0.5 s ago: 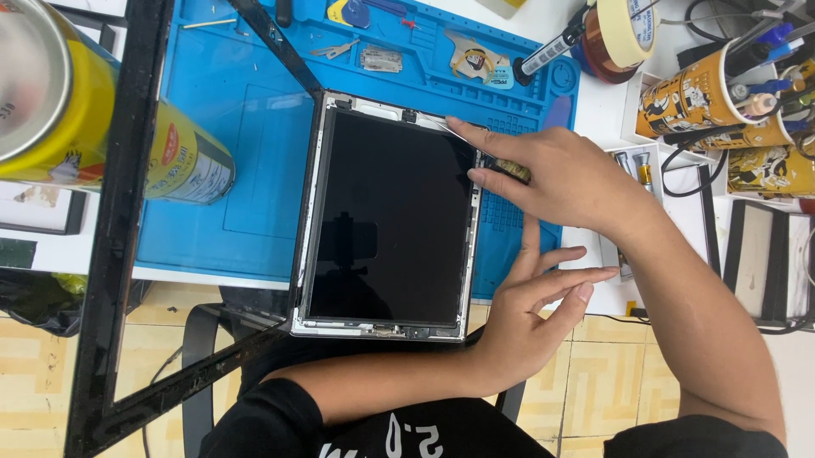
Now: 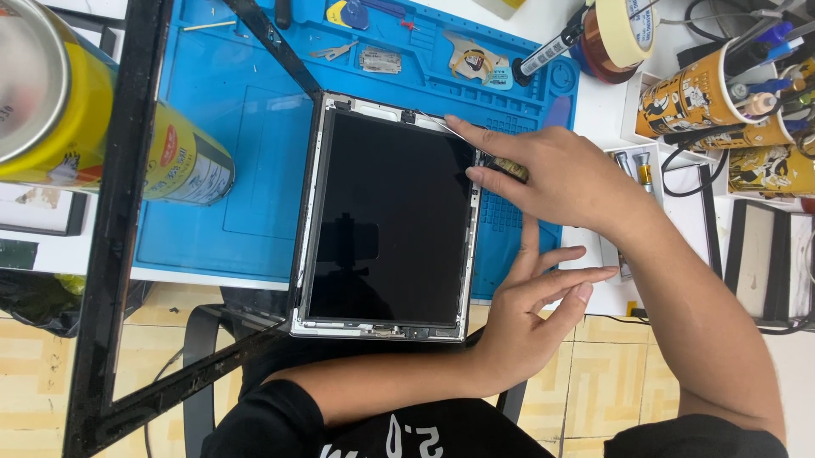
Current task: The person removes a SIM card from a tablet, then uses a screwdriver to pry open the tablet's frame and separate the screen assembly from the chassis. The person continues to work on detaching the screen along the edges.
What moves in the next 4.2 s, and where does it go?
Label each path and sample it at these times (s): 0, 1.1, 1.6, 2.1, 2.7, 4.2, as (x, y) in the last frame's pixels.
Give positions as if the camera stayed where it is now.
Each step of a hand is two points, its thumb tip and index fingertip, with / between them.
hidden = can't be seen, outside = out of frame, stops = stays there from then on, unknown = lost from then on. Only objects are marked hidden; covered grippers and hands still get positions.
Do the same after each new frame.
screwdriver with yellow-black handle: (506, 165) (522, 173) (526, 176) (606, 448) outside outside
left hand: (586, 290)/(609, 273) (587, 294)/(613, 278) (592, 304)/(618, 290) outside/(460, 456) outside/(300, 448) outside
right hand: (475, 176)/(447, 125) (494, 182)/(468, 129) (498, 187)/(474, 129) outside/(543, 393) outside outside

